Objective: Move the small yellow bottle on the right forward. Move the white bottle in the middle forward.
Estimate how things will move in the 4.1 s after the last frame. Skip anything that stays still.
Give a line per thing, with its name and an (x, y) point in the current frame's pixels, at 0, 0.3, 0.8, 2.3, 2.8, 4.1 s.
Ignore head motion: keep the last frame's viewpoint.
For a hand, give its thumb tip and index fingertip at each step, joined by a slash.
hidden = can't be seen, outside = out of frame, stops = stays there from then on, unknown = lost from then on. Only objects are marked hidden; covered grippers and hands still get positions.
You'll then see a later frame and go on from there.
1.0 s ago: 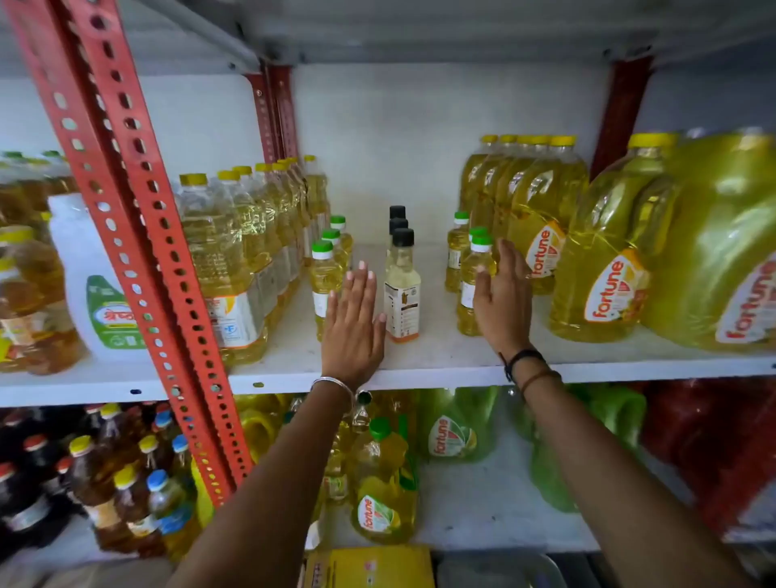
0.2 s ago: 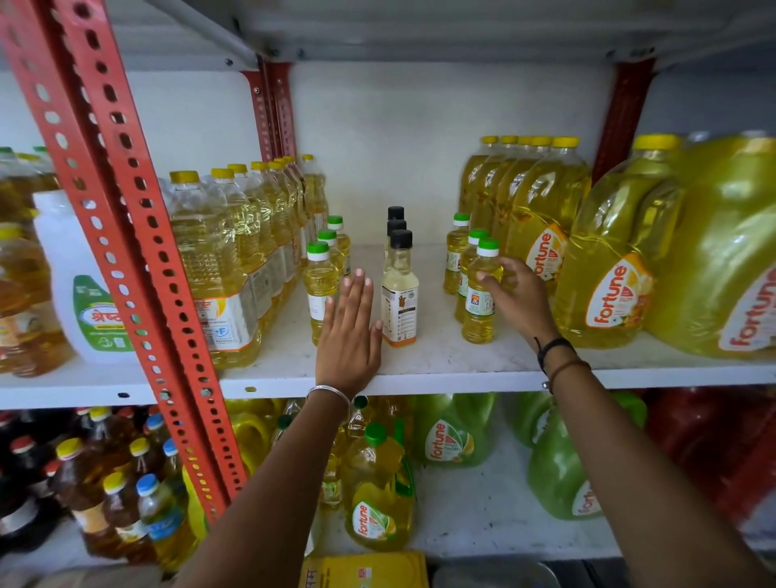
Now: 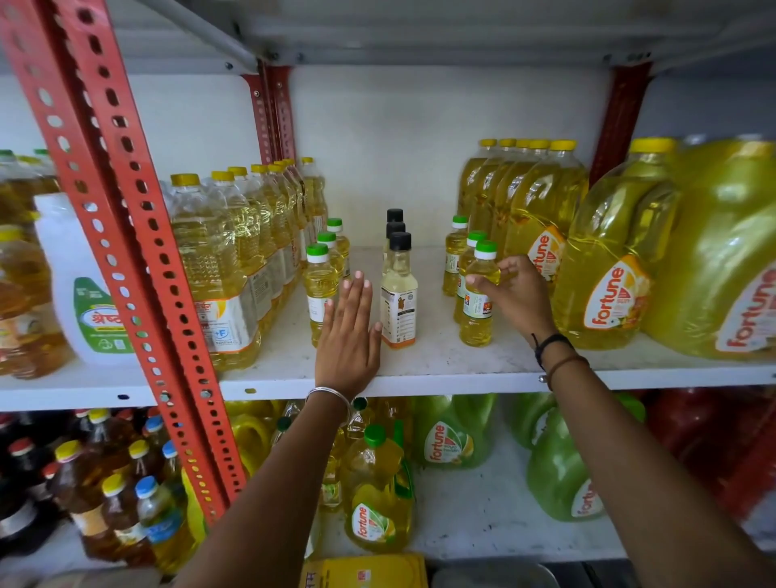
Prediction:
small green-capped yellow oil bottle: (479, 297) (480, 297) (488, 310) (499, 311) stops
left hand: (375, 320)/(363, 280) (375, 320)/(363, 280) (375, 321)/(363, 282) (339, 315)/(327, 277) stops
right hand: (469, 275)/(495, 266) (466, 283)/(485, 262) (473, 296)/(493, 276) (426, 260)/(439, 248) (399, 267)/(408, 254) (389, 270)/(397, 269)

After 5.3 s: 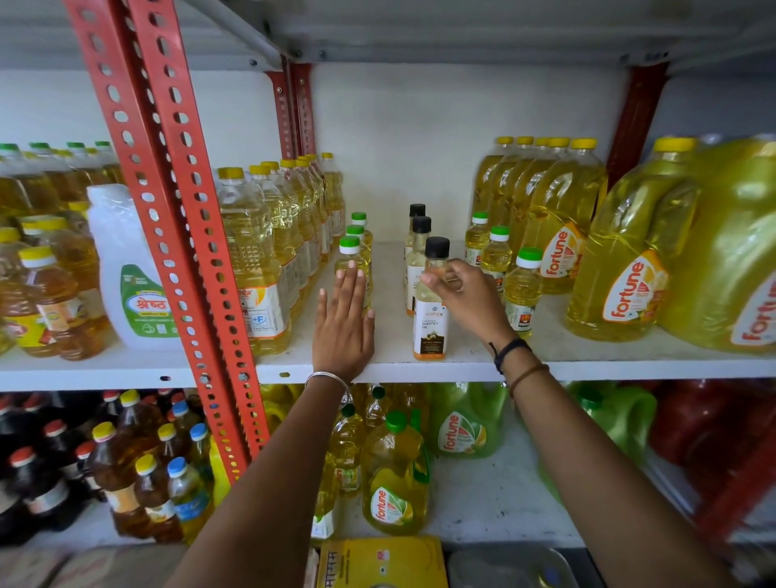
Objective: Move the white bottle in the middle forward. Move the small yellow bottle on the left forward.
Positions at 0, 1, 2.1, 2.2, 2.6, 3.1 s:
small green-capped yellow oil bottle: (349, 276) (350, 290) (349, 294) (347, 294) (346, 306) (344, 309)
left hand: (368, 307)/(357, 271) (279, 273)/(266, 228) stops
right hand: (424, 273)/(432, 274) (341, 273)/(352, 248) (327, 276)/(347, 264) (325, 277)/(343, 265) (321, 288)/(338, 278) (320, 289)/(339, 278)

